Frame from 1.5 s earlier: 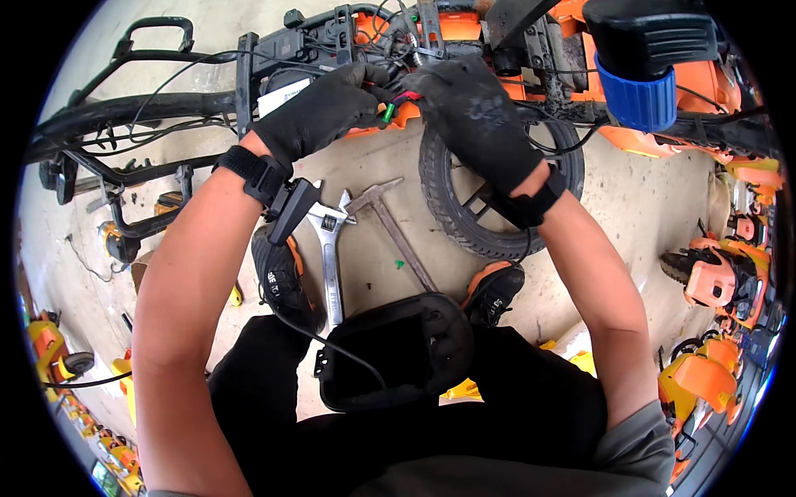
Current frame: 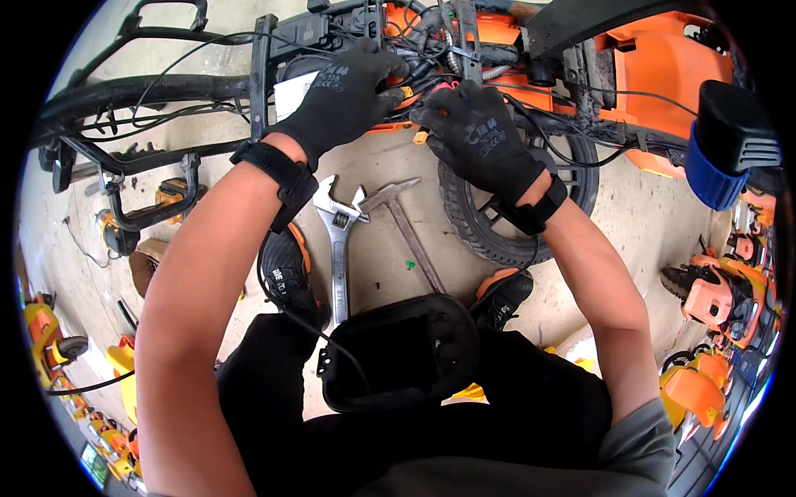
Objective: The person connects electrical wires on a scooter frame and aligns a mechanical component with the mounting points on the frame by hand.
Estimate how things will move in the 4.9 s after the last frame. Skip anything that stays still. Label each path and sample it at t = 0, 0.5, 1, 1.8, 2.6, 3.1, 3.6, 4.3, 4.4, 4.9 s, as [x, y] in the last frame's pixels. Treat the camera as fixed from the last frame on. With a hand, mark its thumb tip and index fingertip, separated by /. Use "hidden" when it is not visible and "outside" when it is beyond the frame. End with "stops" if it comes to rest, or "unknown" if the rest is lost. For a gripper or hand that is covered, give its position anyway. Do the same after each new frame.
black wiring bundle: [420, 70] [406, 64] [399, 61] [398, 67] [413, 66] [424, 66] [418, 65] stops
left hand: [386, 77]/[394, 60] [342, 87]/[355, 62] [352, 85]/[356, 73] [351, 92]/[354, 79] [364, 93]/[372, 68] [399, 90]/[402, 75] [393, 91]/[396, 82] [381, 76]/[397, 67] [381, 77]/[397, 67] [395, 80]/[396, 76]
right hand: [440, 140]/[425, 119] [424, 125]/[424, 106] [416, 96]/[402, 72] [419, 88]/[401, 69] [450, 84]/[444, 70] [464, 75]/[459, 59] [455, 102]/[441, 72] [439, 79]/[437, 67] [430, 73]/[429, 59] [443, 66]/[437, 59]

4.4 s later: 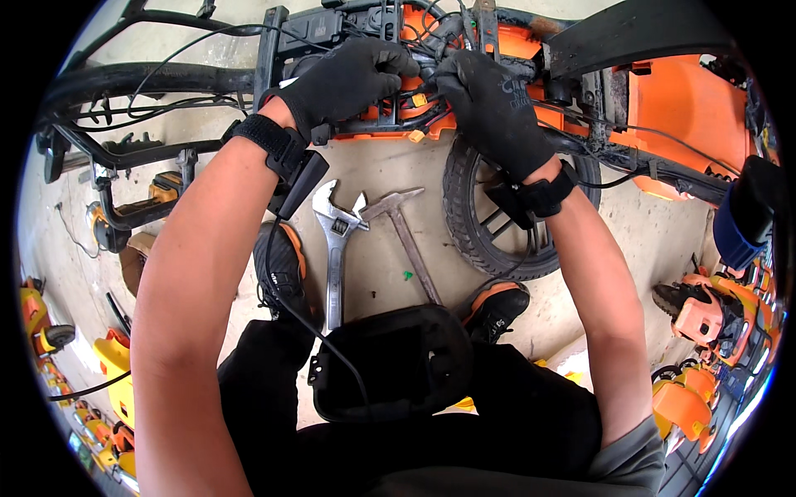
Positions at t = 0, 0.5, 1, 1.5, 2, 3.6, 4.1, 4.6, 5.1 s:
left hand: [395, 83]/[413, 73] [409, 87]/[410, 82] [412, 96]/[419, 74] [411, 89]/[413, 73] [417, 89]/[406, 83] [417, 84]/[389, 77] [416, 86]/[399, 81] [397, 103]/[407, 79] [405, 111]/[403, 92]
right hand: [447, 83]/[448, 68] [464, 79]/[458, 70] [463, 119]/[446, 89] [456, 101]/[432, 82] [432, 69]/[433, 46] [419, 114]/[429, 94] [421, 122]/[424, 107] [423, 120]/[425, 112] [433, 126]/[427, 106]

